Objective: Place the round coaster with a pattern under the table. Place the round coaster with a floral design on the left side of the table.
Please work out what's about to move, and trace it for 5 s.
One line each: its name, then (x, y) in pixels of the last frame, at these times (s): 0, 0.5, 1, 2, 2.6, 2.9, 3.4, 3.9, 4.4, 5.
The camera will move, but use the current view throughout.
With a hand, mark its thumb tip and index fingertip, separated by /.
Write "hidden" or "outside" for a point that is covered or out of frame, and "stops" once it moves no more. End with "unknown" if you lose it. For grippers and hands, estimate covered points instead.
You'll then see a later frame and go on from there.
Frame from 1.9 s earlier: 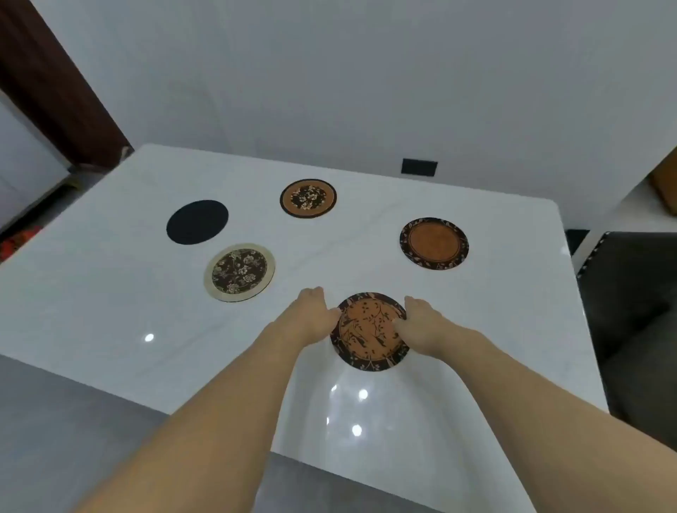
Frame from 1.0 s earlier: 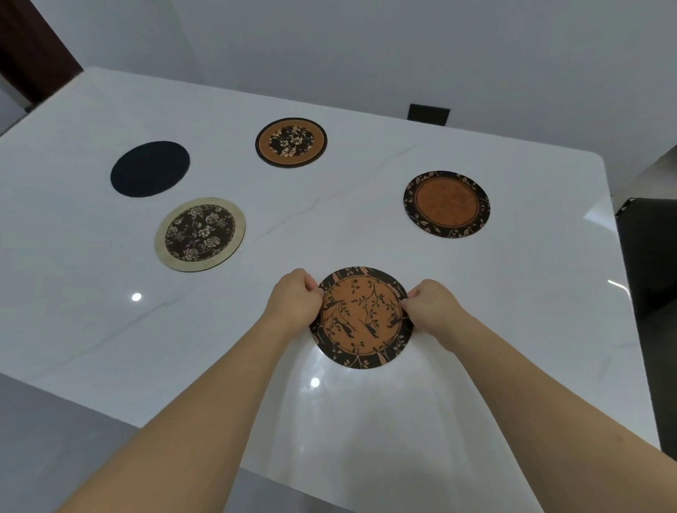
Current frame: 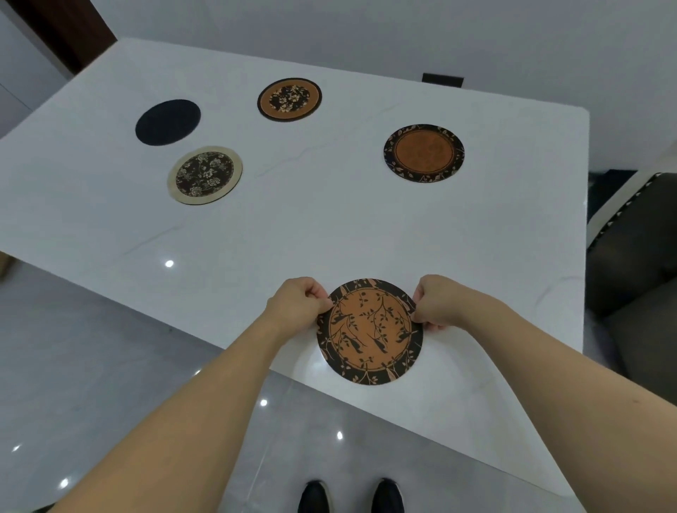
orange coaster with bird and branch pattern: (370, 331) (370, 344) (369, 347) (321, 371) hidden hidden hidden hidden hidden hidden
beige-rimmed floral coaster: (205, 175) (205, 175) (205, 175) (205, 175) (205, 175) (205, 175) (184, 187) (114, 236) (112, 248) (112, 247)
left hand: (329, 302)/(328, 305) (326, 316)/(326, 317) (324, 323)/(325, 321) (151, 255)/(149, 223) outside (98, 177)/(108, 175) (138, 181)/(131, 181) (61, 236)/(38, 237) (46, 246)/(41, 253) (39, 245)/(34, 248)
right hand: (415, 312)/(416, 315) (416, 323)/(415, 323) (419, 329)/(418, 314) (249, 251)/(243, 203) (109, 194)/(110, 161) (205, 170)/(226, 164) (220, 185)/(209, 175) (144, 220)/(137, 223) (133, 227)/(135, 231) (120, 226)/(133, 230)

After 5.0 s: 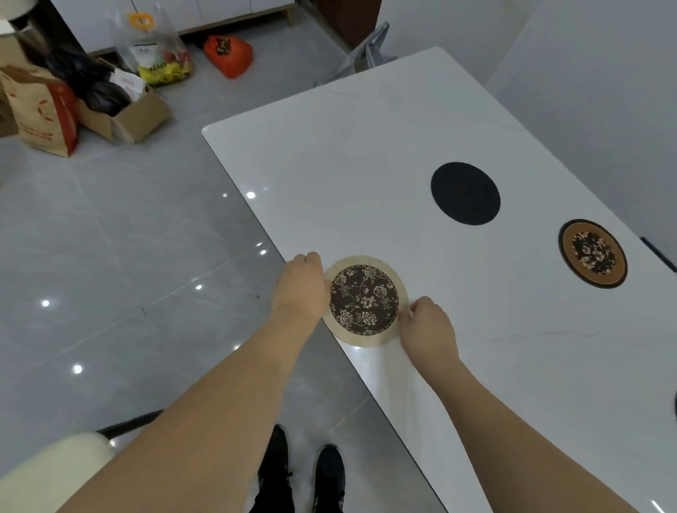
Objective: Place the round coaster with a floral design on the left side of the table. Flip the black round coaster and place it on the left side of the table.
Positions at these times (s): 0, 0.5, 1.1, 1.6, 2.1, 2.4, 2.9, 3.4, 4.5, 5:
beige-rimmed floral coaster: (364, 300) (367, 315) stops
left hand: (323, 275)/(312, 270) (146, 256)/(123, 226) outside outside outside outside outside outside (454, 21)/(472, 26) (474, 125)/(480, 139)
right hand: (408, 311)/(410, 316) (281, 254)/(283, 211) (139, 134)/(142, 90) (91, 16)/outside outside outside outside outside (435, 61)/(451, 79) (446, 153)/(450, 182)

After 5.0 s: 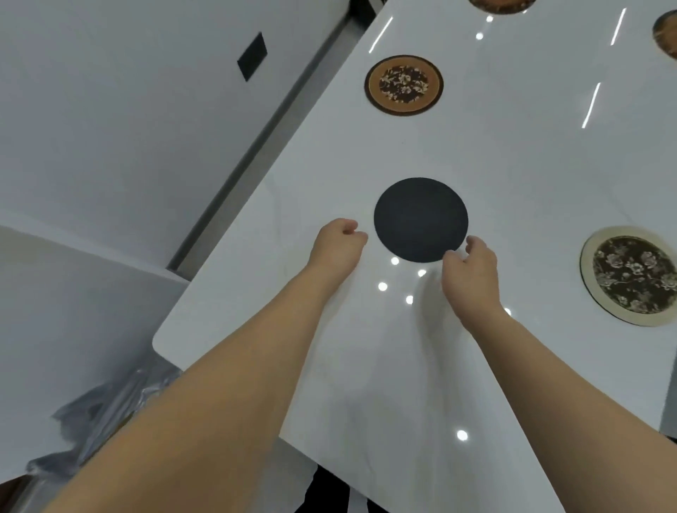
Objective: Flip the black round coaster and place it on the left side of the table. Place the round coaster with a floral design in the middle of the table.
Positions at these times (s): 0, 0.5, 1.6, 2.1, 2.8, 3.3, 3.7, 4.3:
checkered coaster with black back: (421, 219) (416, 218) (364, 377) (362, 415) (362, 424) (360, 428) (357, 434) outside
left hand: (364, 235)/(355, 223) (394, 216)/(381, 208) (318, 347)/(323, 340) (313, 384)/(318, 378) (312, 390)/(318, 383) (311, 392)/(316, 384) (309, 390)/(312, 379) outside
right hand: (451, 252)/(460, 236) (453, 233)/(453, 219) (390, 325)/(384, 322) (382, 359)/(384, 356) (382, 366)/(383, 361) (382, 369)/(383, 364) (386, 360)/(379, 347) (56, 423)/(30, 372)

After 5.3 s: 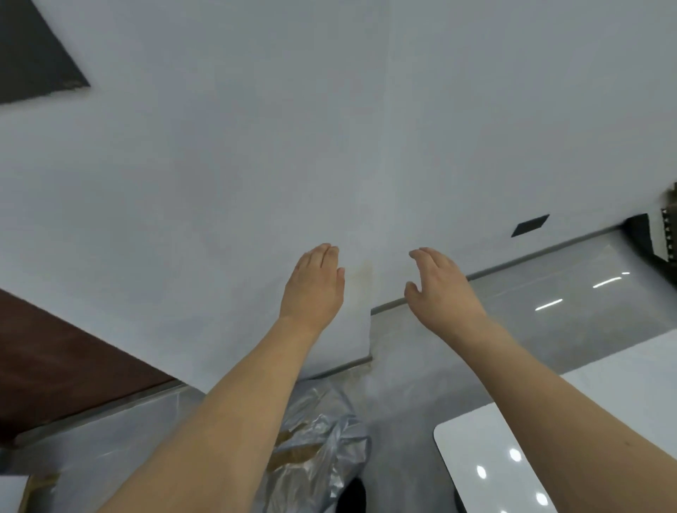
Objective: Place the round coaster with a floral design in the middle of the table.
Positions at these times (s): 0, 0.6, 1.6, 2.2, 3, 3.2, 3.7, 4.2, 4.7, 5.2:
orange coaster with dark floral center: outside outside outside outside outside outside outside outside outside (672, 412)
left hand: (338, 267)/(332, 246) (462, 260)/(462, 245) (560, 254)/(555, 252) (611, 249)/(609, 247) outside outside outside outside outside outside
right hand: (413, 282)/(415, 251) (528, 293)/(538, 273) (598, 300)/(616, 295) (639, 297)/(661, 296) outside outside outside outside outside (666, 425)/(667, 429)

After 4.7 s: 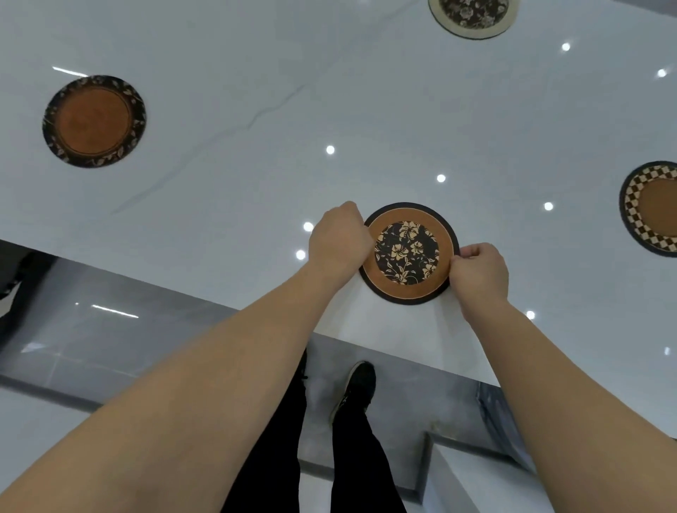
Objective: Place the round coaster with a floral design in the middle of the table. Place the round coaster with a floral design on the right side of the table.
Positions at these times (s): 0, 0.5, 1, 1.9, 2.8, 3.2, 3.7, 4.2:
orange coaster with dark floral center: (407, 253) (398, 278) (391, 298) (402, 280) stops
brown coaster with dark leafy rim: (94, 121) (94, 121) (94, 121) (94, 121) (94, 121) (94, 122) (93, 147) (79, 183)
left hand: (354, 226)/(356, 225) (350, 247)/(353, 248) (344, 272)/(346, 272) (169, 254)/(163, 229) (30, 173)/(26, 161) (34, 107)/(34, 96) (31, 130)/(32, 125) (17, 167)/(16, 166)
right hand: (458, 260)/(458, 253) (455, 286)/(451, 281) (446, 309)/(445, 301) (259, 273)/(256, 235) (104, 169)/(117, 142) (121, 115)/(106, 115) (112, 127)/(124, 120) (100, 165)/(107, 157)

